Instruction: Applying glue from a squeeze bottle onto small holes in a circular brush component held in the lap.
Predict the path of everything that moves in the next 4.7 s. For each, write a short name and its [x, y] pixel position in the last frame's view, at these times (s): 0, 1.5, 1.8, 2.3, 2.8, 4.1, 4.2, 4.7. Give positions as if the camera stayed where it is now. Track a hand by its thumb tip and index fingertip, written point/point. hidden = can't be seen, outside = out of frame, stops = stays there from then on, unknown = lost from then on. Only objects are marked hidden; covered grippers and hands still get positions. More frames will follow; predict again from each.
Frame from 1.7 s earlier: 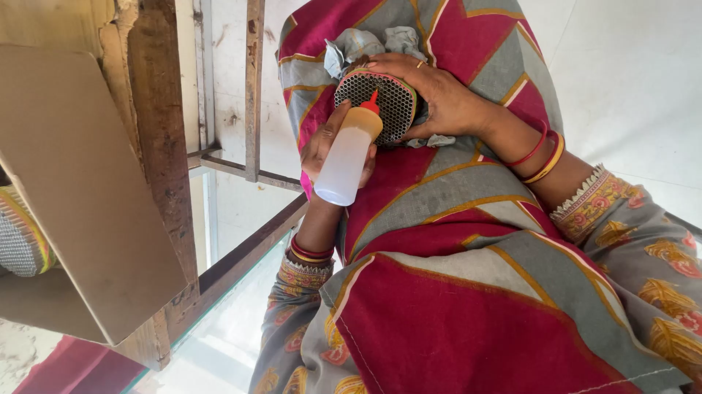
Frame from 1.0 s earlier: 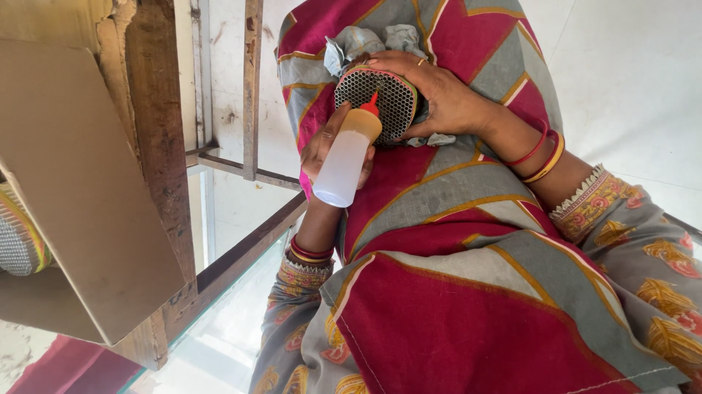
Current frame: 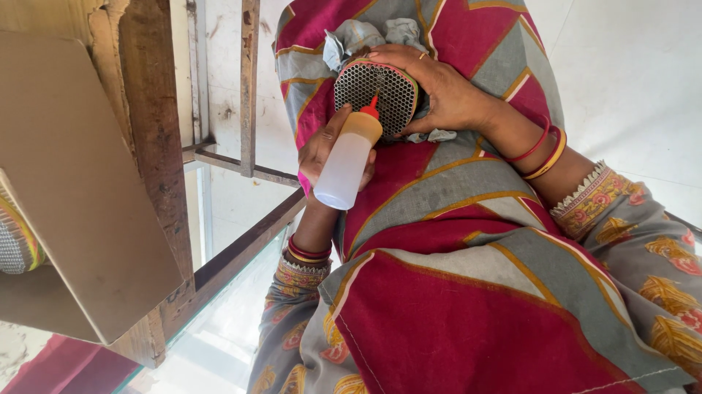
translucent glue squeeze bottle with red nozzle: [349, 155] [351, 161] [347, 163] [347, 165] [346, 168] [347, 175] stops
left hand: [374, 141]/[344, 108] [376, 150]/[347, 117] [374, 153]/[345, 117] [375, 156]/[344, 120] [374, 159]/[344, 131] [372, 165]/[343, 132] stops

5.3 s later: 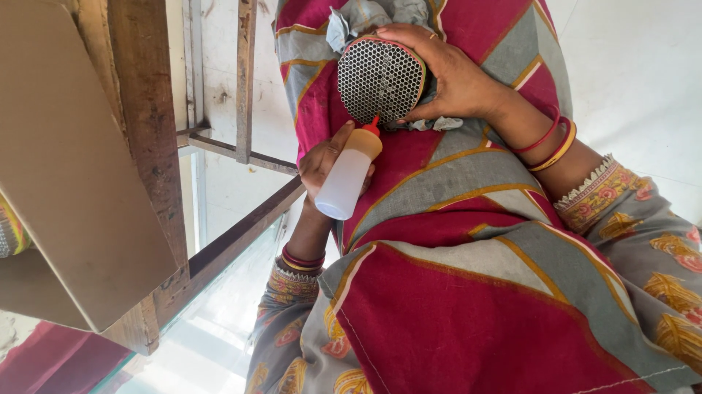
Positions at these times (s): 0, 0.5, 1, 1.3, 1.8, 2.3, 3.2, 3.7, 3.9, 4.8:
translucent glue squeeze bottle with red nozzle: [350, 169] [348, 171] [347, 174] [344, 177] [335, 173] [342, 129] [347, 129] [349, 132] stops
left hand: [375, 160]/[352, 134] [375, 161]/[352, 135] [374, 164]/[348, 132] [371, 170]/[349, 142] [355, 167]/[339, 130] [370, 118]/[342, 83] [375, 120]/[350, 99] [374, 123]/[349, 96] [376, 128]/[343, 90] [372, 127]/[347, 106]

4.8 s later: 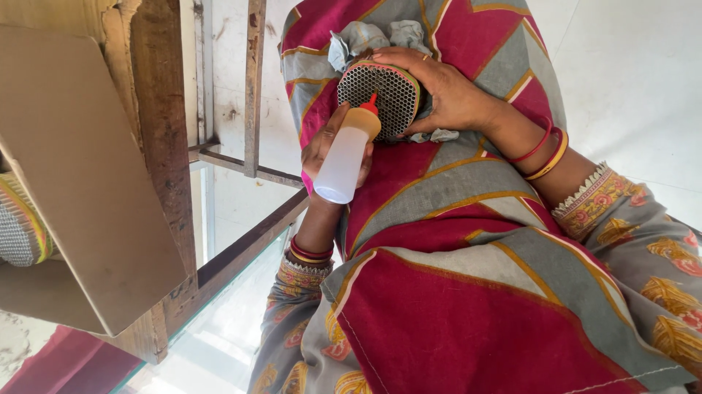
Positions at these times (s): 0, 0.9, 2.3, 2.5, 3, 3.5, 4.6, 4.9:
translucent glue squeeze bottle with red nozzle: [349, 150] [349, 160] [347, 168] [348, 167] [348, 169] [348, 171] [347, 175] [343, 180]
left hand: [371, 139]/[347, 121] [373, 152]/[343, 116] [373, 158]/[342, 130] [374, 159]/[352, 143] [374, 159]/[346, 130] [373, 162]/[351, 142] [371, 165]/[351, 147] [366, 167]/[345, 147]

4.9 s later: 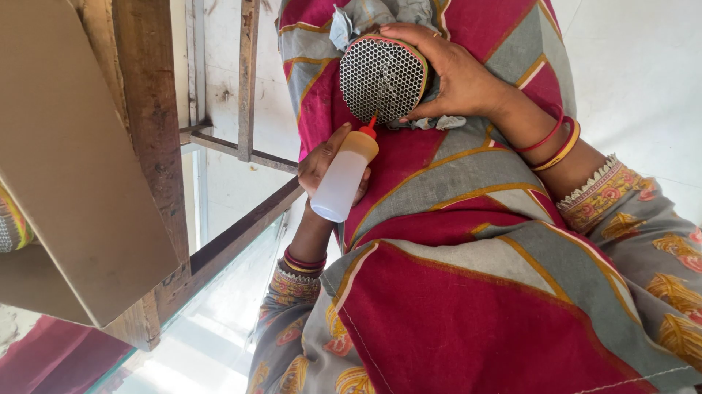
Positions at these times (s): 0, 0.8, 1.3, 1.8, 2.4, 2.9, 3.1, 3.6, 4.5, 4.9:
translucent glue squeeze bottle with red nozzle: [346, 171] [349, 170] [347, 173] [345, 177] [338, 159] [374, 140] [378, 137] [388, 153] [392, 148] [310, 141]
left hand: [370, 157]/[349, 136] [371, 158]/[350, 138] [370, 165]/[347, 140] [370, 167]/[348, 143] [362, 158]/[348, 116] [402, 131]/[371, 95] [404, 125]/[372, 85] [416, 146]/[403, 125] [418, 137]/[393, 99] [315, 141]/[315, 105]
right hand: [403, 124]/[386, 31] [402, 123]/[384, 31] [401, 123]/[384, 30] [401, 123]/[384, 28] [409, 122]/[383, 41] stops

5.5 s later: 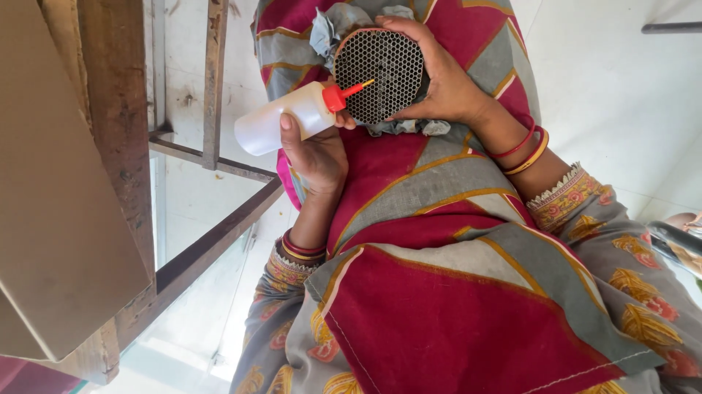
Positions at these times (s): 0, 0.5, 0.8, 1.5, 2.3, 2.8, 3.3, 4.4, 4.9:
translucent glue squeeze bottle with red nozzle: [292, 116] [290, 126] [293, 129] [331, 144] [331, 134] [348, 130] [347, 136] [346, 141] [346, 143]
round honeycomb bundle of brush ferrules: [378, 74] [375, 83] stops
left hand: [278, 120]/[324, 86] [277, 129]/[323, 97] [286, 132]/[320, 102] [358, 134]/[348, 119] [358, 118]/[345, 105] [373, 112]/[353, 105] [374, 118]/[344, 103] [372, 124]/[349, 109] [373, 129]/[352, 110]
right hand: [385, 121]/[387, 24] [387, 123]/[379, 36] [386, 124]/[378, 35] [394, 125]/[380, 45] stops

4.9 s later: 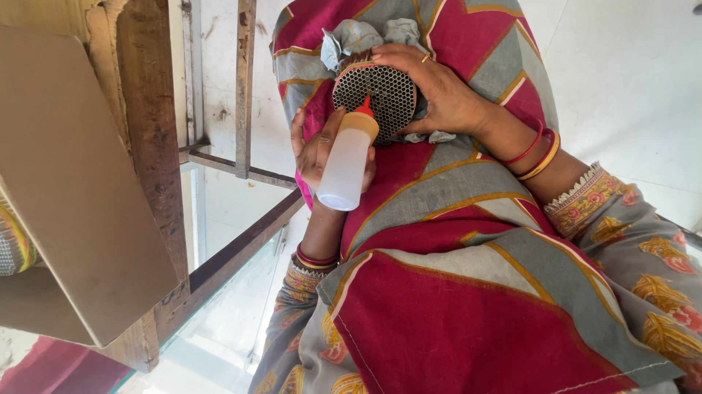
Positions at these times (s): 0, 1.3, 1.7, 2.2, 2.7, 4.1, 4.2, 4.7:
translucent glue squeeze bottle with red nozzle: [349, 155] [350, 163] [353, 163] [352, 165] [357, 162] [355, 170] [357, 168] [350, 176]
left hand: [374, 141]/[354, 124] [374, 149]/[353, 141] [374, 146]/[353, 130] [373, 150]/[348, 128] [379, 144]/[361, 135] [379, 156]/[353, 137] [380, 156]/[358, 139] [373, 163]/[356, 152]

